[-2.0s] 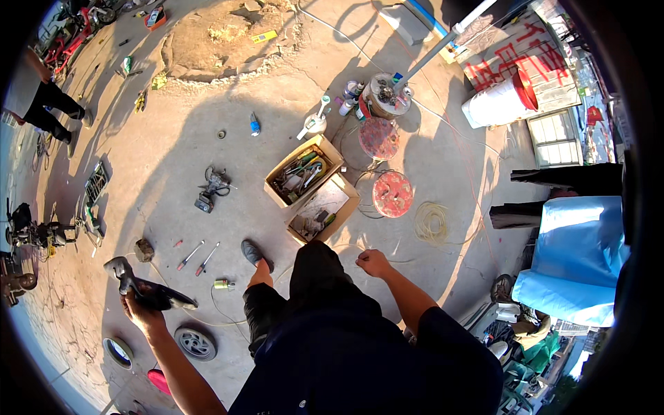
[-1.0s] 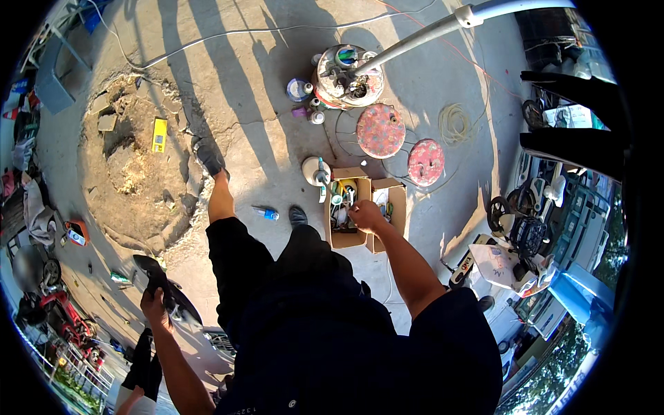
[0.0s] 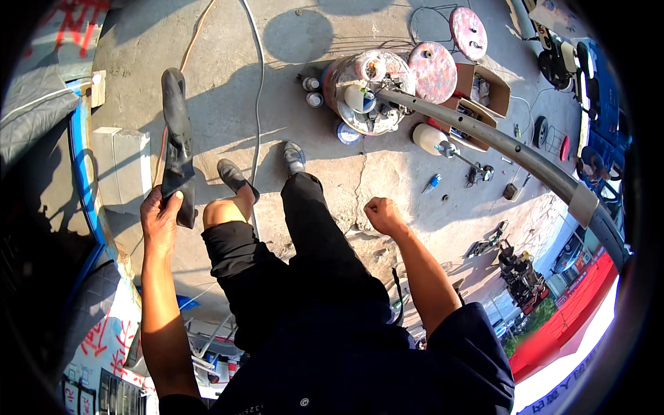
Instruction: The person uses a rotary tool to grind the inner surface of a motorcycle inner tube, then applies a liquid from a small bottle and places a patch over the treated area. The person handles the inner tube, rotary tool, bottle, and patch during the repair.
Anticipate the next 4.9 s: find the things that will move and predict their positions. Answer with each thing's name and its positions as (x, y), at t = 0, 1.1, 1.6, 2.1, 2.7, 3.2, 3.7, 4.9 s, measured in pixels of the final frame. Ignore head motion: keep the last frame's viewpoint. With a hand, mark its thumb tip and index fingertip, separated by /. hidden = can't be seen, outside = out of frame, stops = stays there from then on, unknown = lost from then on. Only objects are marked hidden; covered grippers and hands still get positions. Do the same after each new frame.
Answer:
black rubber inner tube: (178, 150) (280, 74) (295, 88) (295, 91) (296, 90) (296, 89) (288, 85) (286, 89)
small metal glue bottle: (314, 100) (317, 101) (300, 114) (294, 115) (293, 115) (296, 110) stops
white cap with glue brush: (313, 100) (317, 102) (300, 108) (299, 107) stops
left hand: (181, 193)/(183, 187) (276, 80)/(279, 75) (287, 112)/(291, 97) (287, 109)/(294, 96) (288, 109)/(293, 96) (288, 108)/(294, 94) (272, 105)/(281, 95) (273, 103)/(279, 99)
right hand: (368, 209)/(369, 211) (313, 103)/(325, 105) (297, 110)/(306, 116) (288, 112)/(296, 115) (291, 116)/(299, 115) (292, 120)/(294, 111) (291, 120)/(295, 111) (293, 123)/(302, 114)

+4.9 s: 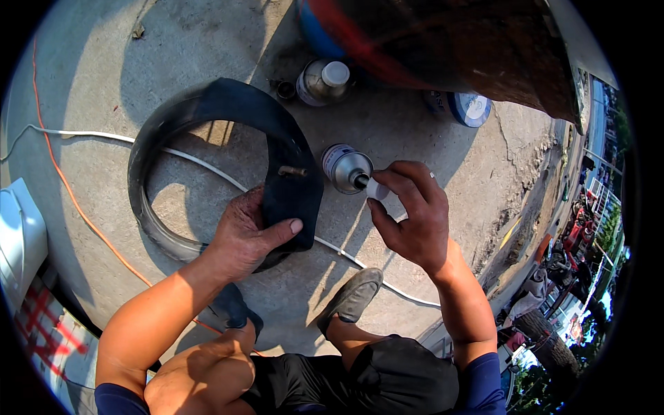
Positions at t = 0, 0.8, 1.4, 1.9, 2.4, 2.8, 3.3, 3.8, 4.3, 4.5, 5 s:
black rubber inner tube: (287, 161) (263, 169) (261, 171) (266, 172) (268, 169) (270, 168) (263, 176) (276, 204) (287, 206) stops
white cap with glue brush: (377, 188) (381, 187) (396, 193) (409, 189) (420, 182) (420, 178) (474, 207) (389, 274) (355, 277) (339, 277) (343, 269)
left hand: (301, 224)/(301, 192) (272, 229)/(271, 192) (270, 225)/(270, 189) (261, 230)/(272, 189) (265, 233)/(273, 185) (268, 230)/(275, 186) (266, 243)/(270, 203) (286, 275)/(290, 232) (284, 268)/(291, 230) stops
right hand: (380, 202)/(381, 175) (385, 197)/(383, 177) (396, 203)/(399, 184) (406, 201)/(416, 176) (416, 190)/(428, 168) (417, 179)/(426, 170) (491, 204)/(469, 192) (377, 283)/(397, 259) (356, 276)/(355, 271) (343, 274)/(339, 270) (349, 272)/(341, 263)

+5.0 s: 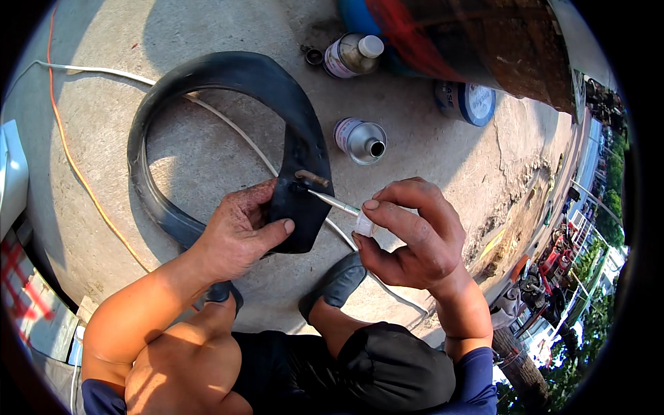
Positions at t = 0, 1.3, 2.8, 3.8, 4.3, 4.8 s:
white cap with glue brush: (365, 221) (350, 230) (359, 222) (358, 240) (367, 231) (363, 244)
right hand: (366, 229)/(371, 208) (354, 234)/(356, 216) (367, 226)/(364, 212) (362, 243)/(363, 223) (368, 233)/(368, 216) (364, 244)/(364, 225)

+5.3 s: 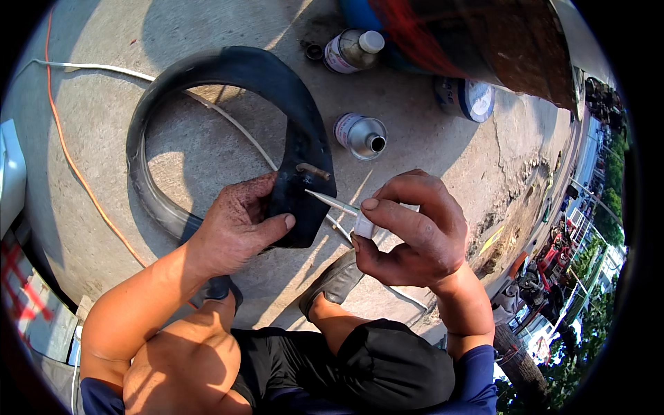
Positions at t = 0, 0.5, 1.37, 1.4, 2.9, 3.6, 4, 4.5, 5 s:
black rubber inner tube: (307, 154) (309, 157) (330, 146) (329, 144) (300, 124) (292, 130) (293, 133) (291, 132) (298, 144)
white cap with glue brush: (365, 222) (358, 227) (422, 175) (418, 173) (374, 143) (375, 143) (373, 143) stops
left hand: (292, 222)/(305, 186) (290, 223)/(304, 184) (294, 201)/(304, 162) (294, 198)/(303, 159) (288, 169)/(293, 137) (286, 174)/(292, 140) (283, 173)/(288, 137) (280, 174)/(286, 137) (274, 176)/(279, 145)
right hand: (364, 226)/(367, 205) (369, 228)/(369, 209) (412, 184)/(425, 162) (409, 182)/(421, 159) (369, 159)/(386, 143) (369, 156)/(385, 144) (363, 148)/(390, 142) (363, 149)/(385, 143) (359, 153)/(379, 139)

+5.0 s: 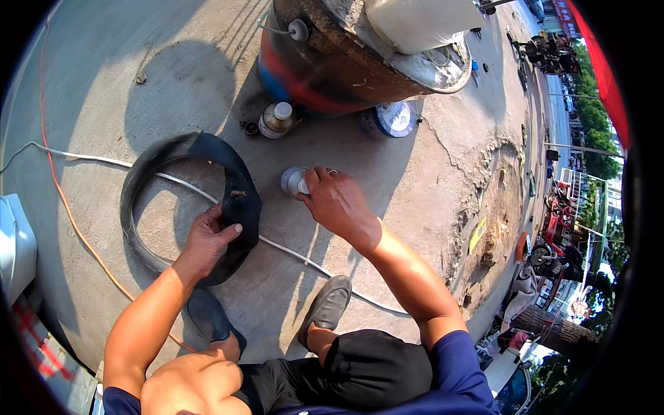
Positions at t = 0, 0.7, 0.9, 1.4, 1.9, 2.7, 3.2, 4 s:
black rubber inner tube: (241, 199) (241, 219) (245, 224) stops
small metal glue bottle: (296, 183) (308, 164) (323, 146) stops
white cap with glue brush: (304, 186) (317, 165) (329, 147) (334, 144) stops
left hand: (240, 229)/(241, 205) (236, 238)/(237, 218) (239, 238)/(238, 215) (215, 257)/(205, 225) (209, 300)/(231, 235) (316, 344)/(331, 302) (323, 342)/(337, 300) (327, 346)/(345, 303)
right hand: (302, 197)/(315, 181) (308, 174)/(326, 163) (323, 155)/(339, 144) (428, 116)/(429, 133) (499, 91)/(478, 112) (478, 77)/(465, 84) (463, 87)/(452, 104) (451, 91)/(443, 106)

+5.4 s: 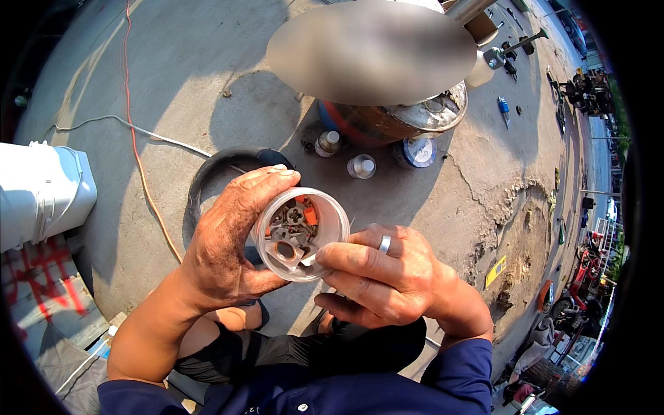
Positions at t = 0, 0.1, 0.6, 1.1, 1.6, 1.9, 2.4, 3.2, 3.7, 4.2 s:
clear plastic jar of patches: (301, 233) (303, 242) (315, 252) (321, 253) (324, 240) (320, 233) (377, 215) (389, 164) stops
round black and orange tire patch: (285, 251) (298, 255) (306, 264) (312, 271) (318, 260) (342, 240) (361, 223) (349, 230) (370, 241) (364, 259)
left hand: (302, 264)/(292, 173) (305, 267)/(296, 182) (310, 261)/(321, 201) (309, 270)/(323, 209) (310, 267)/(321, 201) (307, 262)/(316, 194) (291, 295)/(294, 231) (292, 308)/(281, 306) (352, 257)/(346, 260) (353, 253)/(354, 255)
right hand: (328, 290)/(337, 271) (340, 310)/(352, 287) (341, 308)/(337, 258) (330, 299)/(321, 257) (336, 270)/(327, 252) (366, 270)/(367, 255) (372, 241)/(374, 239) (354, 223)/(346, 224) (376, 247)/(380, 239) (371, 267)/(377, 258)

